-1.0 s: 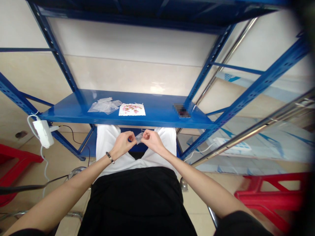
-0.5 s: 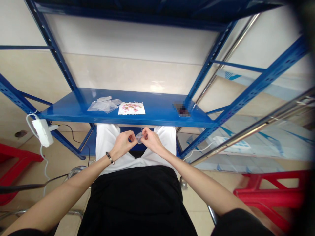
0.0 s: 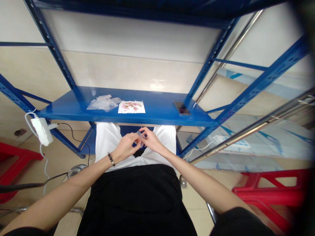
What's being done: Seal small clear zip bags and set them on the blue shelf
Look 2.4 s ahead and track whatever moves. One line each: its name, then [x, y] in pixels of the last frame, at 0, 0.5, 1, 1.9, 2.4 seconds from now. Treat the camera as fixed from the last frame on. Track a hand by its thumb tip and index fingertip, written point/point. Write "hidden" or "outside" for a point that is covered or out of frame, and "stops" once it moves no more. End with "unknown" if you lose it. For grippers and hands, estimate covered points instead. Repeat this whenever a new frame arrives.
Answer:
small clear zip bag: [140, 135] [142, 132] [141, 131] [131, 94] [129, 97]
left hand: [140, 142]/[140, 145] [136, 130]/[138, 131] [137, 131]/[137, 129] [127, 91]/[129, 92] [125, 95]/[129, 96]
right hand: [140, 138]/[138, 132] [142, 129]/[139, 128] [144, 128]/[142, 127] [149, 128]/[148, 125] [146, 132]/[144, 130]

